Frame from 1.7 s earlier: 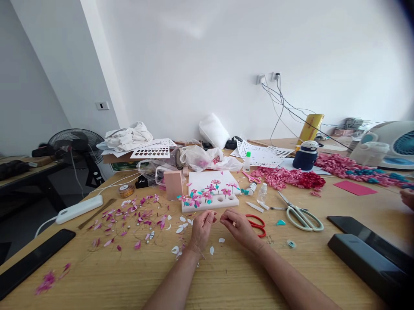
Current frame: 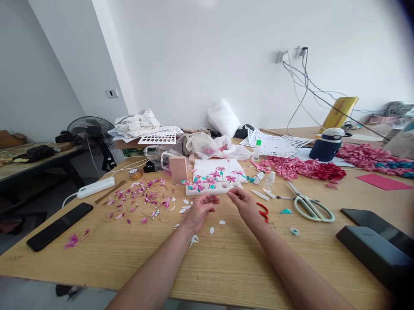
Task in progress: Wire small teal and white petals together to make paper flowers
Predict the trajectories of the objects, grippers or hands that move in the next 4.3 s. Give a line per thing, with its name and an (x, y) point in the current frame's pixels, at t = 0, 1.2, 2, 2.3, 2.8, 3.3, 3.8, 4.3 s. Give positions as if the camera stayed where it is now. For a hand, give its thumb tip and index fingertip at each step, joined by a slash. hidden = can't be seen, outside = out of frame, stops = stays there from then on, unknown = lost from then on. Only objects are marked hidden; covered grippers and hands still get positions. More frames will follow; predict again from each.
teal petal on thin wire: (213, 202) (212, 205) (214, 202) (216, 201) (217, 204) (215, 202) (207, 214) (207, 216)
left hand: (216, 203)/(217, 195) (212, 193)/(215, 193) (221, 196)/(221, 198) (222, 197)/(222, 200) (222, 200)/(222, 203) (220, 199)/(221, 201) (220, 208)/(221, 208) (221, 210)/(221, 211)
right hand: (229, 192)/(229, 197) (227, 197)/(227, 202) (224, 201)/(222, 197) (228, 195)/(227, 194) (224, 197)/(224, 200) (224, 197)/(225, 203) (225, 205)/(219, 205) (225, 207)/(221, 211)

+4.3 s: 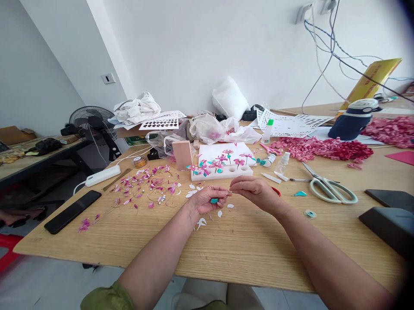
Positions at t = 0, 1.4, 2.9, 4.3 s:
teal petal on thin wire: (215, 201) (214, 198) (215, 199) (226, 189)

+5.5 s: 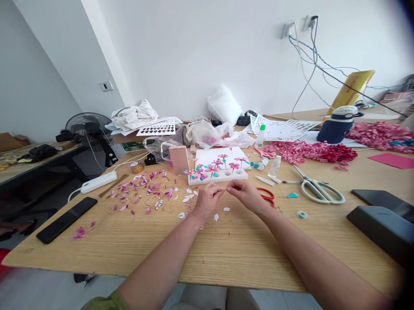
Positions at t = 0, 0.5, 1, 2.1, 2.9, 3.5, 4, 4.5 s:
teal petal on thin wire: (222, 191) (211, 200) (213, 204) (219, 193) (222, 191) (222, 190) (212, 202) (223, 191)

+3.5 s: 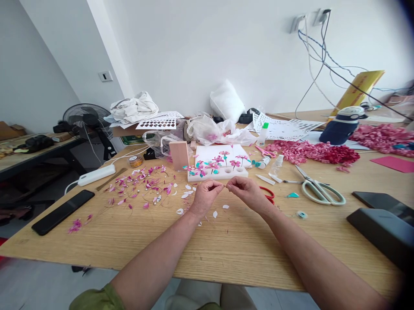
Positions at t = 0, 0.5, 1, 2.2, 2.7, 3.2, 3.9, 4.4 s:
teal petal on thin wire: (223, 187) (211, 199) (223, 188) (221, 190) (223, 191) (215, 190) (218, 211) (225, 179)
left hand: (224, 186)/(227, 188) (224, 190)/(224, 192) (226, 189)/(227, 194) (226, 190)/(224, 194) (227, 191)/(228, 197) (219, 184)/(218, 187) (236, 196)/(235, 196) (229, 172)/(232, 174)
right hand: (228, 186)/(229, 191) (230, 189)/(226, 189) (228, 186)/(231, 192) (233, 186)/(231, 186) (228, 190)/(232, 195) (225, 198)/(224, 199) (233, 190)/(232, 192) (233, 203)/(229, 190)

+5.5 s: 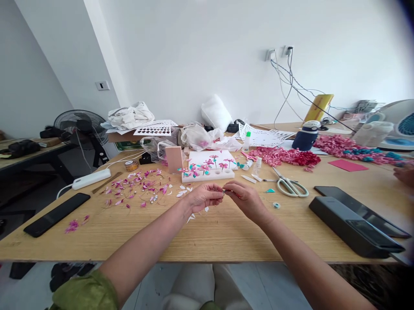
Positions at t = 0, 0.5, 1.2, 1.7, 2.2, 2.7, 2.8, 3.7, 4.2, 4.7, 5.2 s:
teal petal on thin wire: (223, 190) (214, 184) (225, 185) (238, 187) (250, 176) (233, 184) (231, 184) (221, 190) (217, 188) (213, 186) (211, 191)
left hand: (226, 195)/(226, 193) (217, 193)/(219, 188) (226, 191)/(225, 190) (234, 195)/(238, 196) (237, 208)/(236, 213) (217, 189)/(215, 190) (220, 189)/(217, 187) (221, 187)/(220, 185) (219, 185)/(218, 184) (216, 187)/(212, 184) (214, 191)/(212, 189)
right hand: (227, 192)/(222, 192) (234, 199)/(233, 205) (242, 196)/(242, 194) (237, 188)/(239, 195) (250, 177)/(251, 181) (233, 184)/(235, 188) (231, 185)/(233, 189) (229, 192)/(231, 199) (233, 198)/(233, 204) (232, 201)/(233, 207) (228, 203)/(230, 210)

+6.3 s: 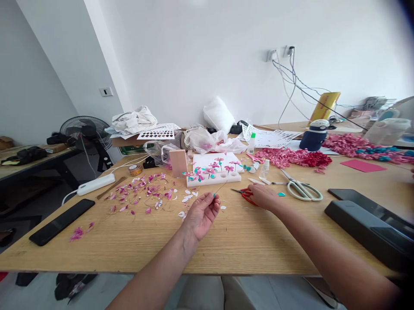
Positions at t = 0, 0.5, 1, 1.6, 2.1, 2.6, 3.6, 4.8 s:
teal petal on thin wire: (215, 195) (208, 195) (205, 192) (205, 194) hidden hidden (192, 190) (217, 179)
red-handled scissors: (247, 195) (250, 194) (253, 223) (223, 222) (218, 219) (219, 215) (255, 193) (263, 190)
left hand: (213, 195)/(213, 196) (206, 195)/(204, 195) (204, 190)/(205, 194) (201, 189)/(208, 197) unknown
right hand: (245, 193)/(249, 196) (248, 192)/(252, 195) (249, 214)/(244, 229) (221, 210)/(213, 222) (218, 204)/(214, 224) (217, 202)/(215, 217) (252, 187)/(258, 191) (220, 186)/(220, 188)

